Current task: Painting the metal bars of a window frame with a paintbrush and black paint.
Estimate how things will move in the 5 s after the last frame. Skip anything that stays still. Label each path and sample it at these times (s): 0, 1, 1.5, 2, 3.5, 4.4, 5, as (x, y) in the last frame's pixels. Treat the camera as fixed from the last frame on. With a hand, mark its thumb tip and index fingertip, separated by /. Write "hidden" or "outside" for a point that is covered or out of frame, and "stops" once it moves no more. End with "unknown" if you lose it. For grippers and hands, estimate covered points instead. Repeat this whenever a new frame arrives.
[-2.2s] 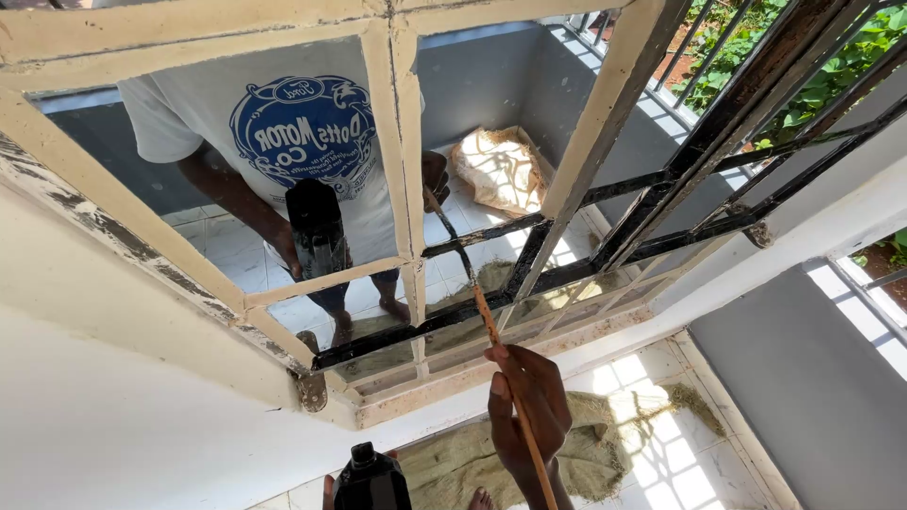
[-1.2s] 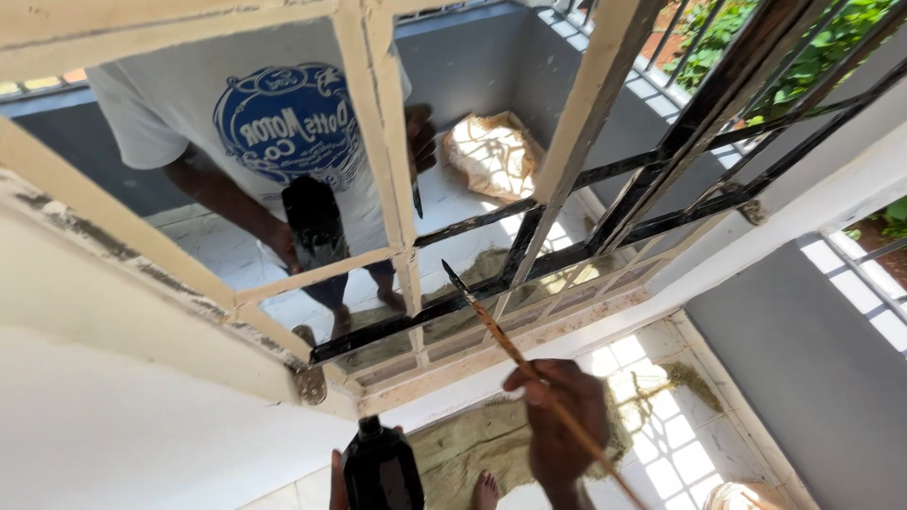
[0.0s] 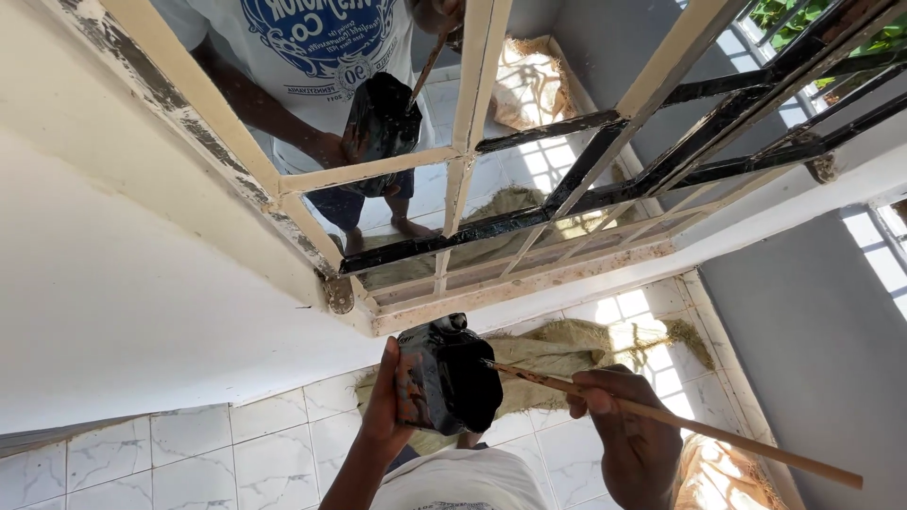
thin wooden paintbrush: (631, 408) (634, 338) (641, 265) (605, 267) (550, 280) (529, 288) (521, 287)
cut-open plastic bottle of black paint: (446, 377) (459, 344) (435, 355) (417, 363) stops
left hand: (389, 345)/(434, 347) (407, 316)/(455, 313) unknown
right hand: (593, 393)/(580, 380) (674, 345)/(650, 336) (653, 271)/(640, 242) (606, 265)/(603, 238) (553, 288)/(552, 259) (524, 293)/(530, 264) (519, 295)/(524, 266)

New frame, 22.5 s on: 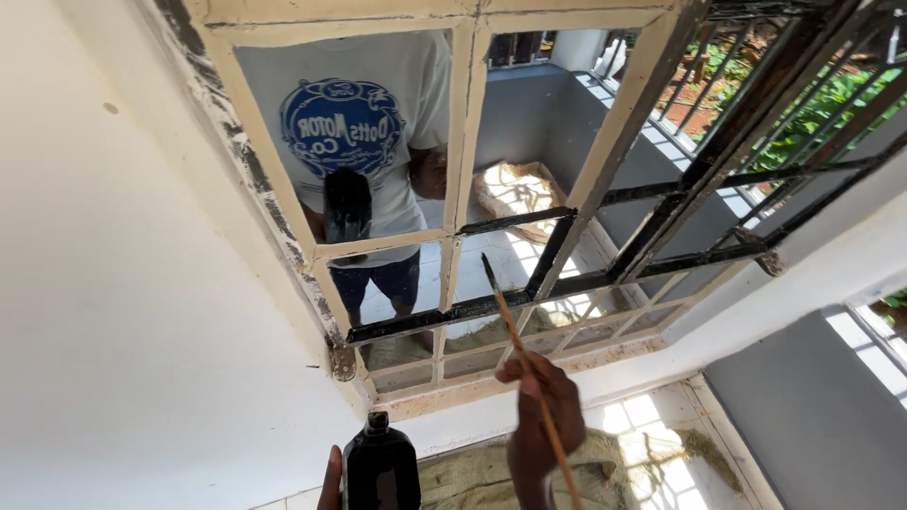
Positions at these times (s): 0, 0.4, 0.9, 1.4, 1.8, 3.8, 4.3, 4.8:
thin wooden paintbrush: (529, 375) (599, 419) (607, 352) (502, 322) (490, 329) (483, 261) (491, 278) (546, 387)
cut-open plastic bottle of black paint: (380, 470) (432, 439) (475, 439) (387, 504) (362, 497) hidden hidden (334, 484)
left hand: (334, 446)/(382, 430) (376, 415)/(422, 400) (418, 422)/(458, 402) (333, 508)/(367, 467) (308, 495)/(346, 457) unknown
right hand: (527, 380)/(525, 365) (648, 411)/(619, 400) (602, 360)/(599, 365) (498, 325)/(505, 339) (484, 332)/(491, 350) (449, 243)/(457, 246) (457, 255)/(466, 263) (508, 378)/(515, 373)

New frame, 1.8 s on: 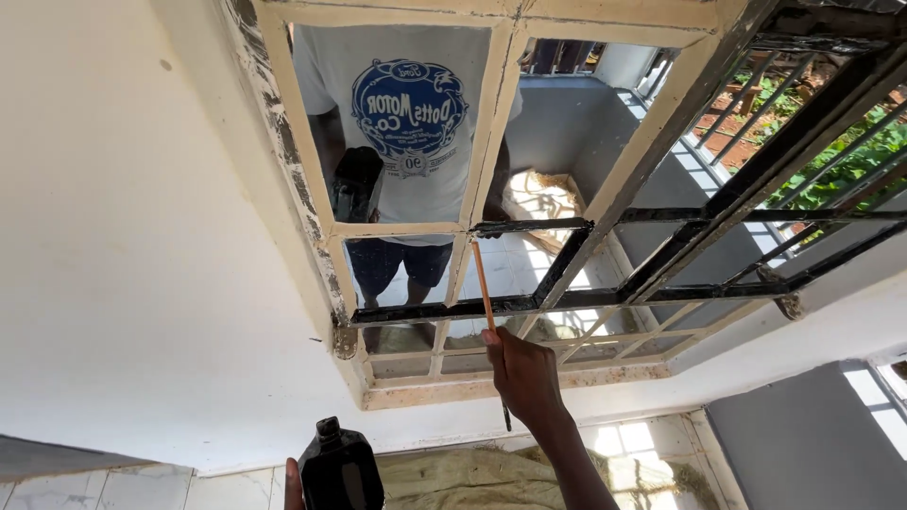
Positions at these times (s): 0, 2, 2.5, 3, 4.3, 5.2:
thin wooden paintbrush: (492, 331) (495, 263) (501, 281) (537, 399) (588, 479) (610, 493)
cut-open plastic bottle of black paint: (340, 473) hidden hidden (315, 455) (478, 477) (427, 440)
right hand: (485, 334)/(490, 353) (465, 240)/(472, 244) (471, 253)/(478, 262) (501, 383)/(509, 380) (550, 468)/(543, 463) (597, 477)/(574, 469)

